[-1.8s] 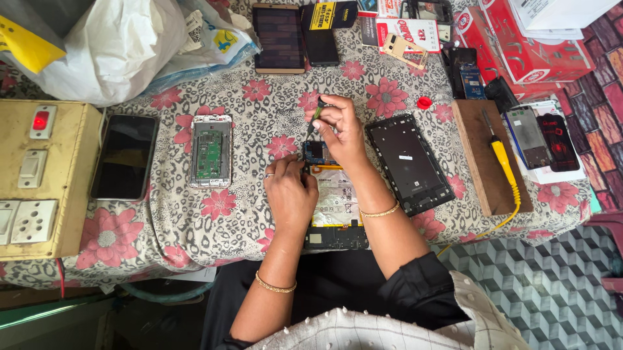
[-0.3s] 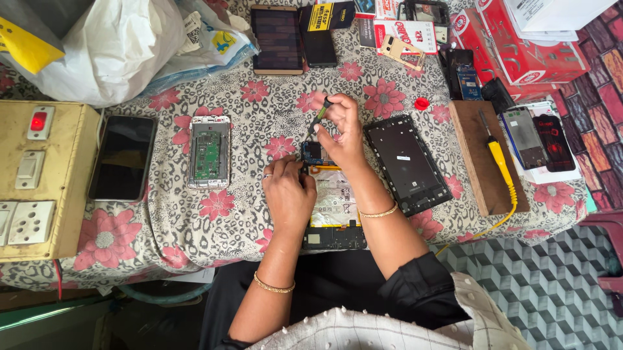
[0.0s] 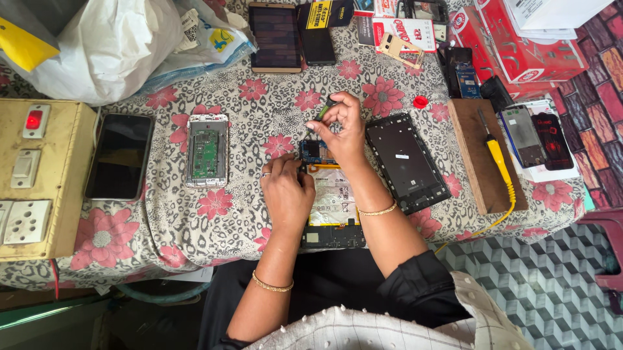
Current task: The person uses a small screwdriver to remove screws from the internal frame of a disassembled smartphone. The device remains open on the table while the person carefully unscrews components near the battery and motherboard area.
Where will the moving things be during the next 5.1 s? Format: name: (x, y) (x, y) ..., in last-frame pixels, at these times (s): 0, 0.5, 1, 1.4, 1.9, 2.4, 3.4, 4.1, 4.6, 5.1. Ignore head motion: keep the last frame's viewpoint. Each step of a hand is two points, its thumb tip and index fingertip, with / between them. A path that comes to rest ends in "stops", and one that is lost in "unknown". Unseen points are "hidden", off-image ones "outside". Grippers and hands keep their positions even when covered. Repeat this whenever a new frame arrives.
right hand: (309, 122)/(332, 95) (306, 128)/(327, 98) (310, 124)/(331, 94) (323, 123)/(333, 98) (317, 124)/(334, 98) stops

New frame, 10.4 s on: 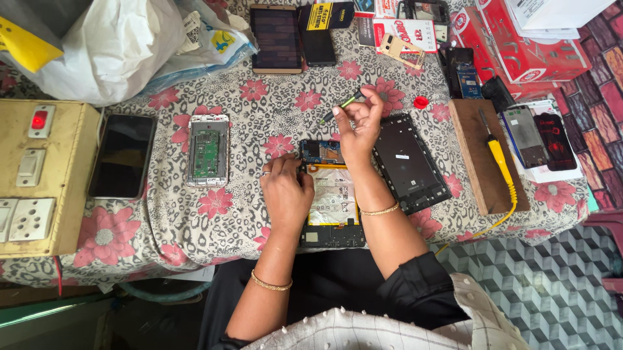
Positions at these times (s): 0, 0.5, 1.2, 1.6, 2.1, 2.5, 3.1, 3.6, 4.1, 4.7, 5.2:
small green and black screwdriver: (341, 107) (325, 116) (315, 117) (320, 115) (341, 108) (378, 152) (358, 201) (352, 206) (353, 207) (351, 206) (512, 179)
left hand: (300, 174)/(298, 163) (301, 174)/(298, 164) (300, 175)/(298, 163) (299, 175)/(298, 164) (302, 174)/(298, 165) (302, 175)/(298, 168) (366, 335)/(379, 332) outside outside outside outside
right hand: (335, 109)/(361, 90) (321, 119)/(341, 95) (314, 125)/(326, 98) (310, 125)/(330, 100) (337, 109)/(363, 87) (379, 152)/(411, 134) (360, 202)/(381, 177) (357, 206)/(377, 180) (355, 205)/(376, 179) (354, 207)/(374, 181) (504, 179)/(558, 174)

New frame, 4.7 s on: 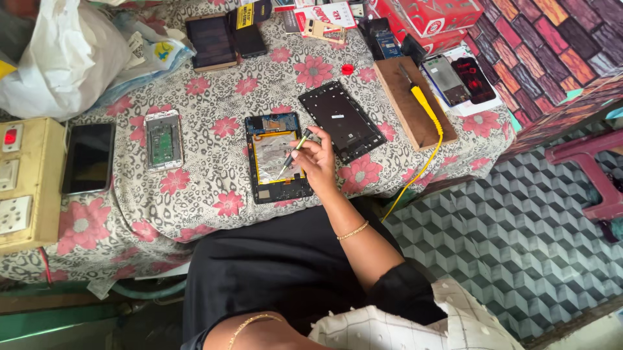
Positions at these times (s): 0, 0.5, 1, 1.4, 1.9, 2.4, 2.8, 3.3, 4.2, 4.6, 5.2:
small green and black screwdriver: (294, 153) (410, 89) (367, 105) (373, 109) (370, 101) (356, 92) (352, 93) (352, 95) (328, 96) (311, 100) (311, 111)
left hand: (159, 344)/(171, 334) (148, 248)/(164, 238) (227, 144)/(219, 135) (251, 170)/(245, 162) (257, 173)/(248, 166) (256, 173)/(247, 167) (256, 173)/(248, 167) (257, 173)/(249, 168) (254, 162)/(245, 159) (254, 165)/(245, 160) (252, 169)/(246, 157)
right hand: (296, 152)/(310, 127) (402, 90)/(444, 76) (364, 105)/(383, 82) (374, 106)/(392, 83) (369, 103)/(394, 88) (357, 95)/(376, 79) (352, 95)/(369, 79) (353, 97)/(369, 81) (331, 93)/(354, 76) (313, 96)/(332, 80) (313, 106)/(323, 83)

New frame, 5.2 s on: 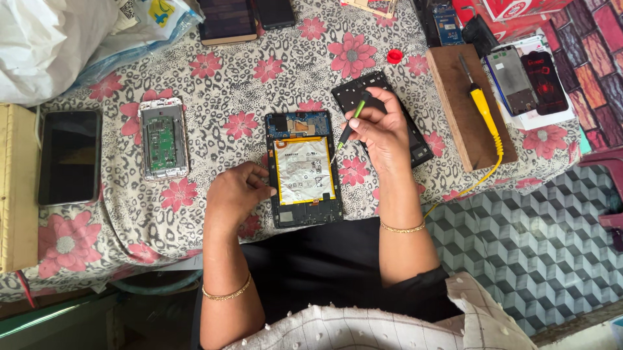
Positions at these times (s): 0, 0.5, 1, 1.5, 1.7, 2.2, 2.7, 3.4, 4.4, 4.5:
small green and black screwdriver: (350, 126) (345, 139) (320, 175) (313, 181) (312, 182) (311, 172) (328, 137) (341, 124) (336, 108) (338, 107)
left hand: (273, 193)/(265, 177) (283, 191)/(263, 179) (283, 197)/(262, 179) (284, 198)/(263, 179) (278, 195)/(263, 178) (271, 202)/(266, 179) (257, 177)/(256, 166) (283, 184)/(265, 163) (289, 192)/(267, 175) (290, 190)/(267, 175)
right hand: (355, 122)/(369, 91) (348, 133)/(358, 101) (322, 171)/(319, 137) (314, 178)/(311, 145) (313, 178)/(310, 146) (312, 168)/(311, 137) (332, 134)/(343, 108) (348, 120)/(365, 100) (342, 105)/(366, 92) (344, 105)/(370, 92)

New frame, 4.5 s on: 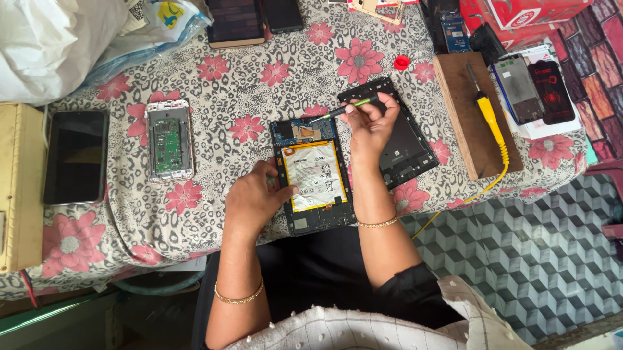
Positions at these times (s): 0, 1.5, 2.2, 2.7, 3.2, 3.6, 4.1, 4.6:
small green and black screwdriver: (345, 109) (360, 117) (366, 121) (351, 109) (347, 103) (345, 97) (349, 90) (346, 89)
left hand: (295, 192)/(272, 176) (293, 198)/(271, 175) (292, 198)/(270, 174) (325, 198)/(312, 168) (314, 184)/(312, 173) (313, 178)/(313, 168) (308, 184)/(307, 178) (306, 187)/(305, 186)
right hand: (351, 107)/(377, 95) (364, 111)/(394, 99) (373, 113)/(401, 92) (359, 105)/(389, 89) (353, 97)/(378, 78) (349, 94)/(376, 75) (356, 85)/(382, 68) (355, 84)/(380, 65)

